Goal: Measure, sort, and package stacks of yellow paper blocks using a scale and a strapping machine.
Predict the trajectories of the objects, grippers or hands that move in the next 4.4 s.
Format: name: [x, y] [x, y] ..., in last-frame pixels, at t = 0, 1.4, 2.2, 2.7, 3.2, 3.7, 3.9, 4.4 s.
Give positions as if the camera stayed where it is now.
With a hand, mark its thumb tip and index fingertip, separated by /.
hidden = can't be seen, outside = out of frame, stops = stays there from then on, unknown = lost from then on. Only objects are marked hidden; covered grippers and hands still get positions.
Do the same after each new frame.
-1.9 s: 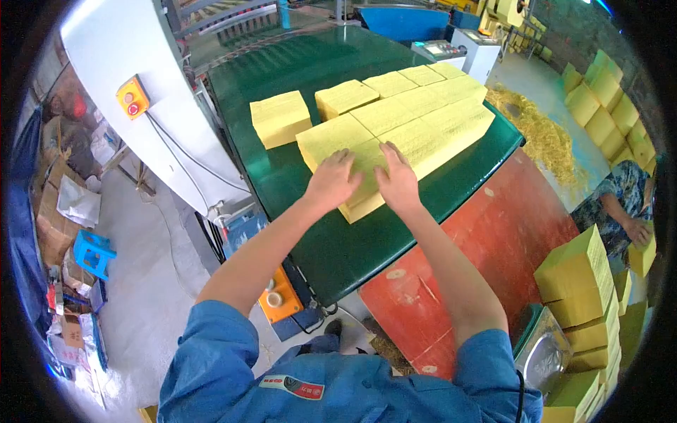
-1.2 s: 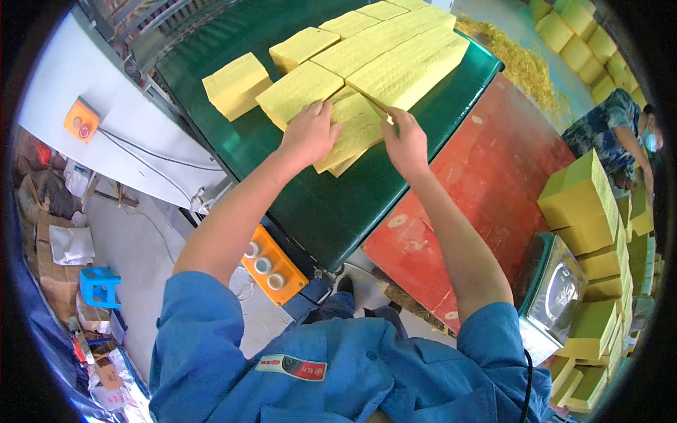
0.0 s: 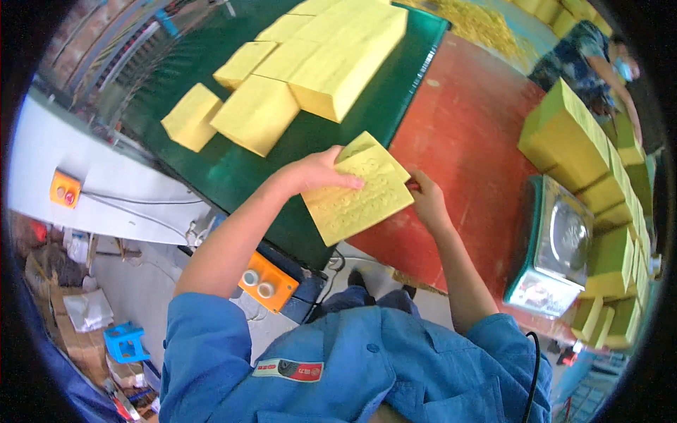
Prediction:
yellow paper block: [357, 188] [432, 225] [419, 265] [576, 227] [574, 241] [580, 243] stops
yellow paper block: [328, 85] [328, 85] [328, 85] [328, 85] [328, 85] [341, 84] [341, 88] [344, 90]
left hand: [361, 186]/[351, 162] [452, 236]/[451, 196] [428, 263]/[441, 247] [574, 217]/[576, 226] [447, 134]/[421, 111] [326, 78]/[311, 69] [325, 81]/[311, 69] [332, 82]/[318, 72]
right hand: [408, 188]/[406, 181] [491, 227]/[477, 217] [478, 317]/[472, 301] [607, 253]/[614, 237] [597, 232]/[605, 209] [376, 82]/[374, 76] [373, 87]/[372, 81] [380, 91]/[376, 85]

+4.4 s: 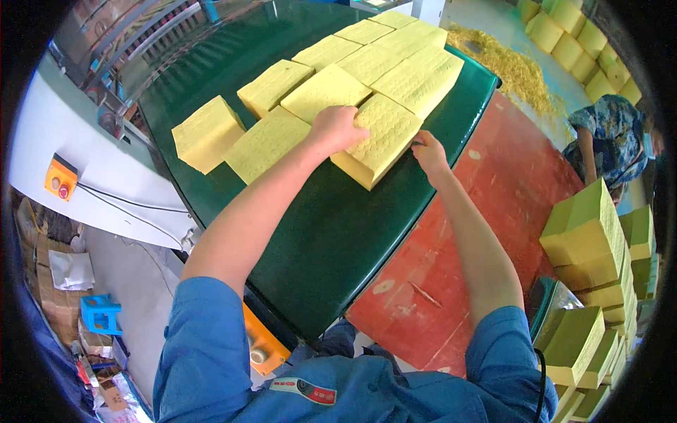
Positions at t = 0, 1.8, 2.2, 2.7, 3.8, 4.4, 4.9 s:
yellow paper block: [569, 345] [569, 345] [569, 345] [569, 345] [569, 345] [551, 348] [560, 355]
yellow paper block: [376, 140] [395, 363] [401, 365] [605, 364] [602, 333] [601, 319] [599, 351]
left hand: [365, 134]/[351, 115] [375, 374]/[369, 343] [372, 371]/[383, 352] [616, 355]/[614, 341] [625, 326]/[614, 309] [600, 311]/[596, 300] [551, 379]/[556, 350]
right hand: [413, 146]/[411, 138] [415, 360]/[423, 332] [435, 355]/[429, 337] [597, 376]/[602, 362] [600, 339]/[596, 329] [601, 338]/[591, 317] [565, 422]/[572, 393]

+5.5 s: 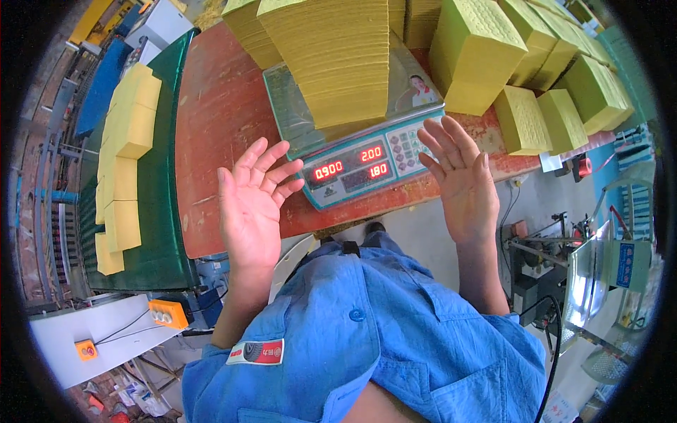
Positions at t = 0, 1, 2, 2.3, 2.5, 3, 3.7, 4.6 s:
yellow paper block: [348, 97] [348, 97] [388, 160] [258, 92] [217, 94] [242, 77] [232, 64] [236, 65]
yellow paper block: [331, 34] [329, 10] [398, 74] [184, 100] [163, 85] [228, 32] [215, 28] [214, 29]
left hand: [217, 170]/[266, 141] outside [327, 28]/[368, 54] [127, 128]/[154, 105] [129, 103]/[145, 89] [198, 33]/[214, 32] [184, 33]/[209, 33] [141, 130]/[130, 127]
right hand: [487, 151]/[446, 118] [391, 18]/[378, 18] [442, 138]/[421, 128] [283, 87]/[278, 93] [227, 66]/[225, 79] [258, 44]/[268, 53] [239, 87]/[245, 84] [158, 105]/[162, 107]

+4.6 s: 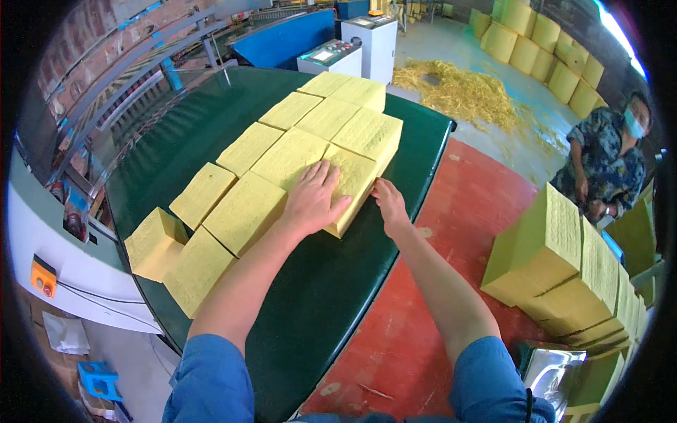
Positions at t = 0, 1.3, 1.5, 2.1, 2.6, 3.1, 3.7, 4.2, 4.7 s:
yellow paper block: [347, 188] [403, 417] outside [568, 405] [552, 401] stops
yellow paper block: [200, 271] [200, 271] [200, 271] [200, 271] [200, 271] [219, 267] [299, 349] outside outside
left hand: [346, 196]/[332, 166] outside/[405, 395] outside [553, 409]/[558, 391] [473, 414]/[475, 391] [201, 251]/[189, 235] [286, 352]/[287, 336] outside outside
right hand: [381, 182]/[376, 181] outside outside unknown

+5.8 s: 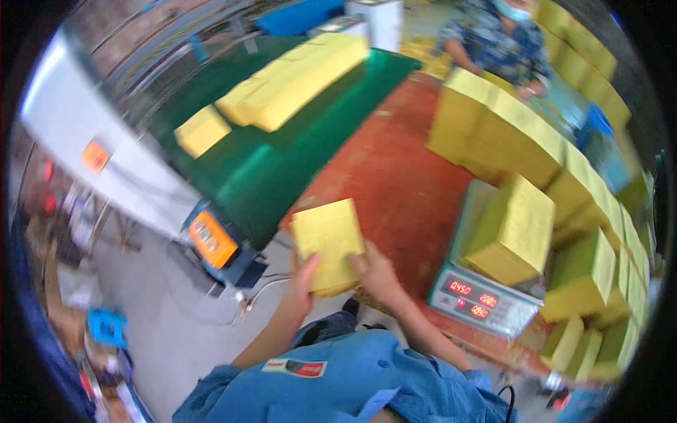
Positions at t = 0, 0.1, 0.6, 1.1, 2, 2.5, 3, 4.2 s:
yellow paper block: [510, 231] [510, 231] [510, 231] [510, 231] [510, 231] [502, 256] [512, 258] [512, 258]
yellow paper block: [329, 246] [319, 251] [491, 209] [545, 190] [540, 191] [541, 196] [529, 209] [535, 190]
left hand: [313, 259]/[311, 247] [304, 263]/[309, 250] [445, 231]/[460, 191] [551, 164]/[531, 168] [532, 152]/[521, 170] [501, 174]/[512, 182] [377, 222]/[401, 225] [554, 141]/[544, 148]
right hand: [351, 257]/[358, 242] [341, 265]/[351, 245] [538, 253]/[520, 241] [566, 206]/[553, 199] [560, 213]/[548, 204] [560, 228]/[542, 214] [557, 334]/[546, 308] [594, 226]/[584, 205]

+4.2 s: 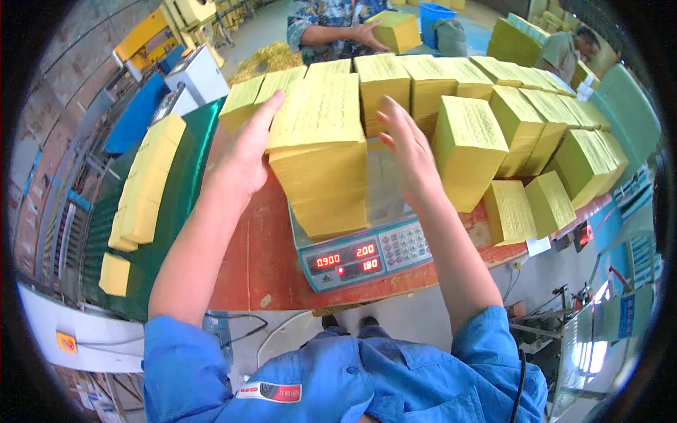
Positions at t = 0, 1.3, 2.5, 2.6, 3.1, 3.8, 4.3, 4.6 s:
yellow paper block: [330, 209] [339, 220] [240, 197] [241, 201] [233, 200] stops
yellow paper block: [317, 137] [330, 145] [212, 158] stops
yellow paper block: [139, 220] [139, 220] [139, 220] [139, 220] [147, 217] [171, 234] [253, 305] [245, 292]
left hand: [277, 92]/[295, 100] [313, 124]/[327, 134] [197, 160]/[217, 160] [204, 154]/[225, 156] [138, 204]/[134, 210] [163, 222]/[172, 229] [237, 295]/[218, 267] [237, 297]/[229, 276]
right hand: [393, 112]/[383, 101] [394, 231]/[381, 230] [266, 183]/[265, 186] [273, 187]/[271, 189] [241, 262]/[237, 262] [227, 287]/[226, 290] [283, 331]/[272, 314] [282, 304]/[273, 278]

